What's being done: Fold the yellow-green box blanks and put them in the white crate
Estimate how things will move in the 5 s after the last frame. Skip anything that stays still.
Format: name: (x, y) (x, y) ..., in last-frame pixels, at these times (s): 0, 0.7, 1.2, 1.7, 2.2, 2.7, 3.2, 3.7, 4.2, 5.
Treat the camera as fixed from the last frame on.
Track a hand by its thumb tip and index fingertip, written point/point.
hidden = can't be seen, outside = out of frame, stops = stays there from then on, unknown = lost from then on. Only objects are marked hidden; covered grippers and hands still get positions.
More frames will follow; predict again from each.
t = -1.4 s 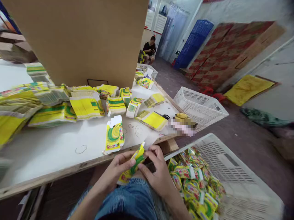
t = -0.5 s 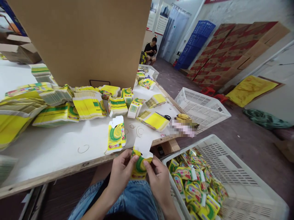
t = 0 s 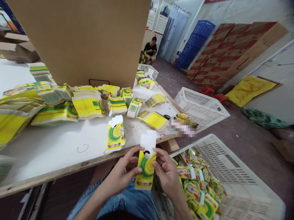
yellow-green box blank: (115, 134) (115, 134) (115, 134) (115, 134) (116, 133) (140, 141) (136, 152) (131, 158) (130, 158) (129, 167)
left hand: (144, 169)/(144, 151) (145, 166)/(146, 151) (145, 166)/(146, 148) (148, 170)/(151, 154) (118, 149)/(120, 139) (136, 172)/(147, 170) (125, 153)/(114, 133) (133, 165)/(138, 149) (135, 159)/(138, 157) (132, 155)/(136, 163)
right hand: (153, 161)/(152, 151) (156, 160)/(150, 153) (147, 161)/(148, 152) (154, 158)/(153, 158) (166, 153)/(166, 152) (144, 154)/(143, 152) (144, 157)/(145, 154) (135, 163)/(136, 156) (138, 161)/(141, 147) (139, 166)/(135, 161)

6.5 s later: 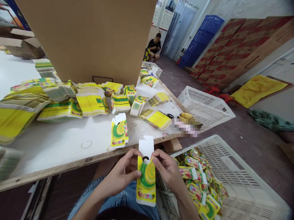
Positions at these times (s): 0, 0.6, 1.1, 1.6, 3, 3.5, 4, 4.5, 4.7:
yellow-green box blank: (147, 175) (144, 166) (145, 170) hidden hidden hidden hidden hidden hidden
yellow-green box blank: (119, 131) (119, 131) (119, 131) (120, 130) (138, 157) (136, 166) (137, 164) (136, 167) (139, 163)
left hand: (146, 174)/(144, 161) (144, 164)/(145, 148) (144, 165)/(143, 149) (122, 147)/(122, 133) (138, 161)/(144, 149) (137, 164)/(146, 155) (139, 165)/(148, 158) (141, 163)/(146, 155) (140, 158)/(145, 154)
right hand: (153, 157)/(151, 164) (149, 160)/(148, 149) (148, 156)/(146, 149) (172, 153)/(175, 149) (143, 159)/(142, 155) (142, 162)/(147, 145) (144, 163)/(144, 158) (145, 158)/(145, 149) (144, 158)/(142, 156)

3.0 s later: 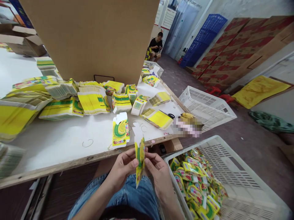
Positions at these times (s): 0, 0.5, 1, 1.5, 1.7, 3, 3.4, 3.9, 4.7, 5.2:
yellow-green box blank: (140, 156) (138, 166) (139, 163) (138, 166) (141, 162) (148, 173) (146, 168) (149, 172) (195, 171) (195, 171)
yellow-green box blank: (120, 130) (120, 130) (120, 130) (120, 130) (120, 130) (120, 130) (120, 130) (120, 130) (121, 130) (153, 145)
left hand: (140, 161)/(145, 148) (140, 164)/(148, 154) (141, 165)/(150, 157) (143, 162)/(148, 155) (142, 157)/(146, 154) (148, 171)/(148, 152) (146, 166)/(148, 151) (149, 168)/(147, 153) (118, 144)/(121, 139) (142, 167)/(150, 163)
right hand: (144, 159)/(143, 155) (144, 162)/(149, 144) (146, 163)/(145, 158) (146, 158)/(147, 149) (146, 157)/(143, 156) (159, 157)/(151, 154) (148, 160)/(150, 151) (153, 158)/(151, 152) (161, 154)/(161, 152) (155, 155)/(152, 152)

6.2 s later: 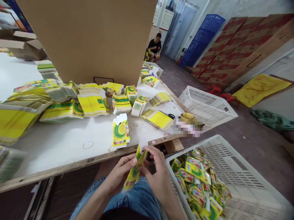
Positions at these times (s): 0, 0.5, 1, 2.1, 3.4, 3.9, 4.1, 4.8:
yellow-green box blank: (136, 167) (137, 167) (140, 171) (146, 172) (146, 171) (145, 171) (145, 170) hidden
left hand: (138, 158)/(145, 156) (141, 162)/(146, 159) (144, 166)/(150, 163) (145, 170)/(145, 148) (145, 168)/(146, 153) (145, 168)/(146, 152) (145, 166)/(145, 150) (124, 147)/(125, 134)
right hand: (141, 164)/(144, 148) (144, 163)/(144, 160) (147, 162)/(149, 166) (156, 160)/(151, 158) (148, 162)/(147, 152) (149, 162)/(147, 153) (148, 161)/(147, 152) (173, 153)/(175, 149)

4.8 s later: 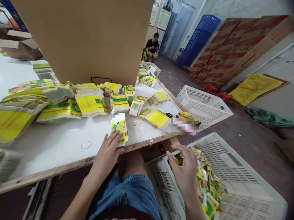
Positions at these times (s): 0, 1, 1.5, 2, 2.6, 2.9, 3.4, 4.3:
yellow-green box blank: (119, 130) (137, 157) (137, 160) (132, 165) (136, 159) (138, 156) (140, 169) (140, 166)
left hand: (122, 146)/(123, 133) (134, 157)/(140, 143) (137, 160)/(142, 148) (133, 155)/(140, 154) (137, 152)/(140, 149) (137, 154)/(135, 143) (138, 165)/(137, 154) (139, 160)/(140, 150)
right hand: (170, 151)/(172, 147) (142, 157)/(141, 155) (141, 159)/(141, 157) (142, 160)/(143, 154) (142, 159)/(143, 147) (142, 156)/(141, 156) (149, 160)/(147, 152) (146, 160)/(144, 150)

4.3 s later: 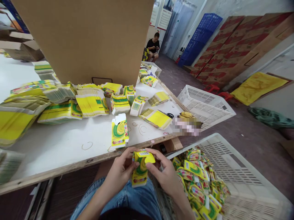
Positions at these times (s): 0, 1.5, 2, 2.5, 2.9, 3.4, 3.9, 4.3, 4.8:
yellow-green box blank: (142, 167) (139, 174) hidden hidden hidden hidden hidden hidden hidden
yellow-green box blank: (119, 131) (119, 131) (119, 131) (145, 151) (142, 156) (134, 166) (135, 166) (133, 168) (141, 160)
left hand: (140, 161)/(141, 151) (143, 162)/(146, 159) (123, 144)/(122, 133) (136, 162)/(145, 158) (136, 155)/(138, 142) (134, 153)/(144, 152) (138, 159)/(144, 158) (140, 157)/(144, 154) (142, 158)/(143, 147)
right hand: (147, 161)/(145, 151) (145, 160)/(144, 160) (176, 151)/(175, 149) (156, 152)/(147, 149) (148, 157)/(149, 153) (145, 159)/(151, 143) (146, 164)/(146, 161) (142, 166)/(142, 154) (145, 157)/(145, 165)

